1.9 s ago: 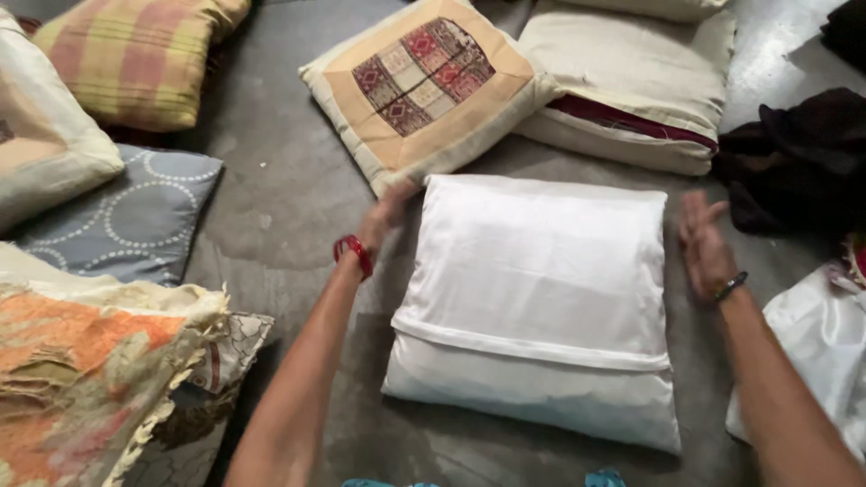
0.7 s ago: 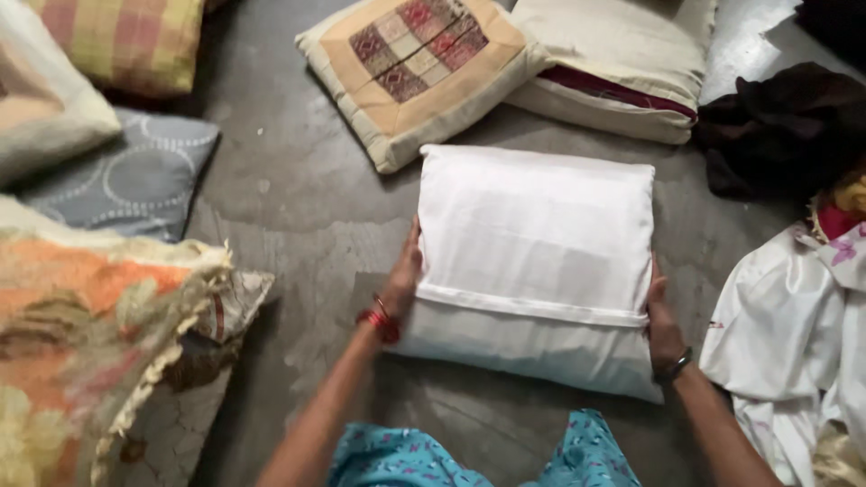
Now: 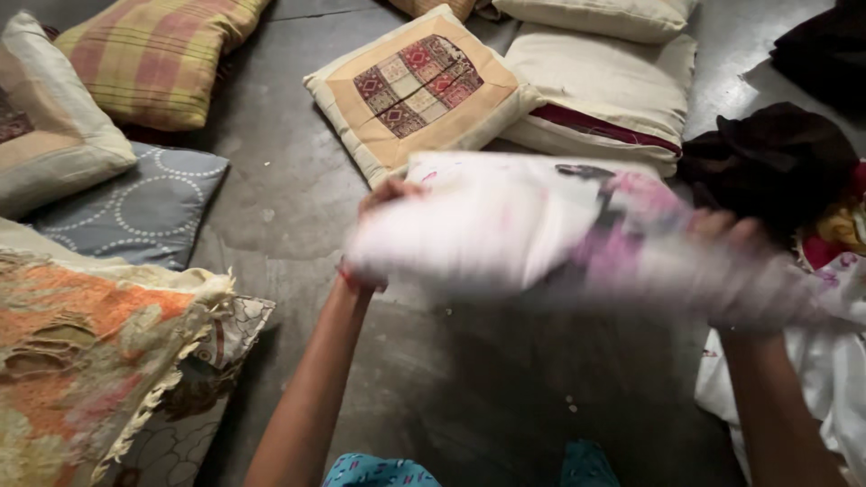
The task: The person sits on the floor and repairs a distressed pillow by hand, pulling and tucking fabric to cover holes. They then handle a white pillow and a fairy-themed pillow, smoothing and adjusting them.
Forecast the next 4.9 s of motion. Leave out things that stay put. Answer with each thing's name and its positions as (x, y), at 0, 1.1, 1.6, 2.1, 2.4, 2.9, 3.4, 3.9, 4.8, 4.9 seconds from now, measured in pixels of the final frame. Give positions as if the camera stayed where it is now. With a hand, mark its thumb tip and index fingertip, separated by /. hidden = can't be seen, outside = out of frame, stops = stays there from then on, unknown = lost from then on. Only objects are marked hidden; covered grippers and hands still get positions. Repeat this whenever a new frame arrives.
white pillow with fairy print: (548, 233) (522, 269) stops
left hand: (421, 229)/(422, 203) (400, 202)/(417, 201) (453, 218)/(425, 190) (506, 314)/(497, 269) (419, 310)/(411, 272) (515, 270)/(506, 228) (513, 267)/(482, 218) (511, 273)/(470, 225) (520, 246)/(517, 208) (508, 222)/(498, 187)
right hand: (711, 276)/(712, 250) (697, 217)/(678, 207) (605, 217)/(630, 201) (513, 324)/(518, 280) (612, 323)/(620, 284) (531, 264)/(527, 229) (571, 237)/(578, 223) (565, 194)/(578, 172) (533, 236)/(541, 202) (533, 238)/(541, 204)

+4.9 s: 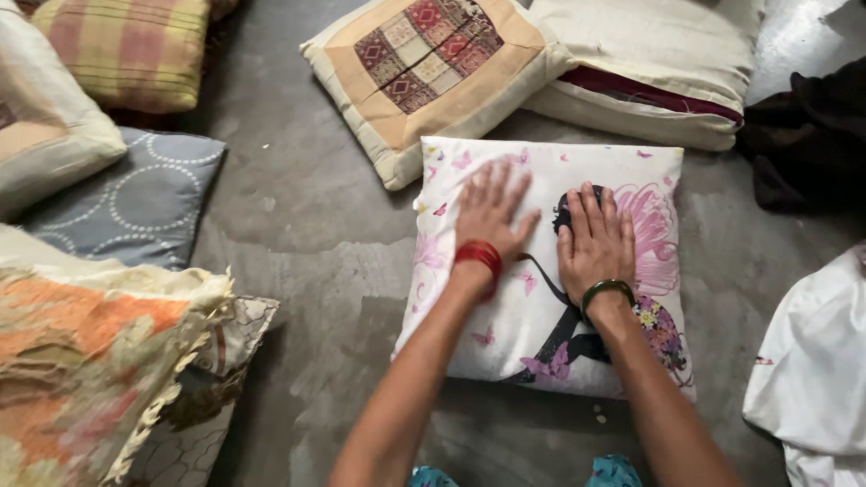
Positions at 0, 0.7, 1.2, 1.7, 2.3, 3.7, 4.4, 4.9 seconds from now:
white pillow with fairy print: (548, 264) (548, 264) (548, 264) (557, 267) (517, 231) (523, 271) (522, 254) (521, 253)
left hand: (534, 211)/(524, 170) (435, 251)/(414, 231) (503, 266)/(470, 221) (480, 261)/(428, 247) (486, 200)/(499, 128) (656, 175)/(654, 145) (635, 146)/(630, 129) (647, 158)/(653, 140)
right hand: (563, 231)/(574, 191) (568, 228)/(578, 189) (571, 226)/(581, 186) (577, 228)/(586, 189) (738, 168)/(824, 107) (684, 184)/(675, 156) (666, 176)/(676, 138) (673, 185)/(672, 156)

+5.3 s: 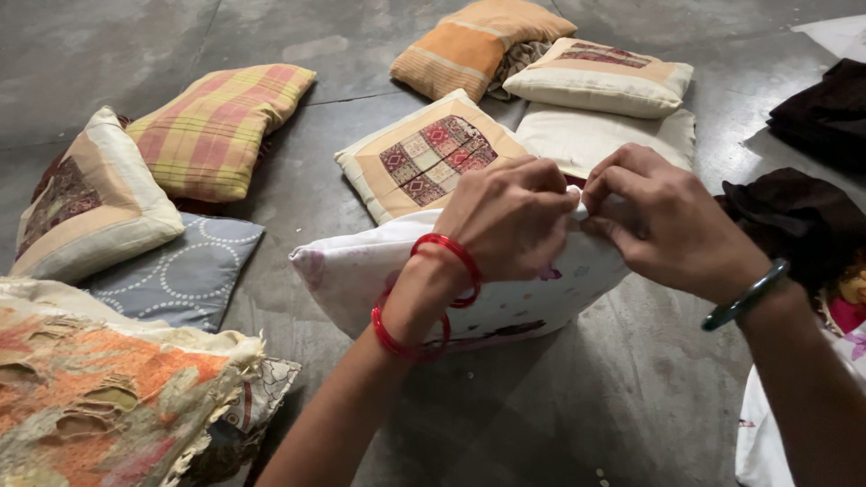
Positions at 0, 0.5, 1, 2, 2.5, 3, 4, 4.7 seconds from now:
white pillow with fairy print: (480, 268) (483, 276) (480, 282) (479, 279) (480, 276) (480, 275) (487, 282) (474, 305)
left hand: (563, 216)/(572, 209) (576, 224)/(577, 215) (579, 224)/(579, 214) (575, 240)/(583, 223) (576, 219)/(577, 209) (586, 224)/(579, 215) (584, 264)/(577, 238) (420, 369)/(417, 252)
right hand: (595, 226)/(592, 207) (616, 225)/(608, 213) (633, 213)/(604, 211) (594, 226)/(595, 209) (597, 221)/(603, 209) (594, 222)/(599, 209) (629, 220)/(625, 204) (582, 264)/(586, 256)

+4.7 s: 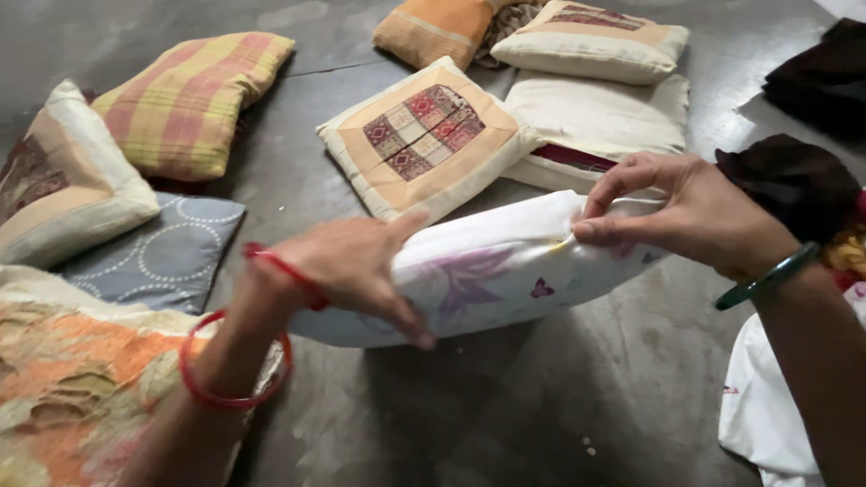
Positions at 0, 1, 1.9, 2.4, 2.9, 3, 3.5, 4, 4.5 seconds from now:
white pillow with fairy print: (480, 273) (482, 300) (490, 289) (491, 292) stops
left hand: (425, 336)/(420, 221) (419, 295)/(381, 275) (507, 309)/(490, 262) (507, 308)/(490, 263) (508, 310)/(479, 263) (508, 313)/(481, 267) (458, 273)/(438, 233) (448, 277)/(428, 239) (454, 280)/(404, 269)
right hand: (589, 233)/(593, 225) (595, 358)/(591, 334) (604, 377)/(595, 363) (598, 398)/(587, 374) (573, 258)/(585, 234) (557, 251)/(570, 222) (491, 252)/(485, 219) (540, 213)/(557, 202) (604, 285)/(621, 267)

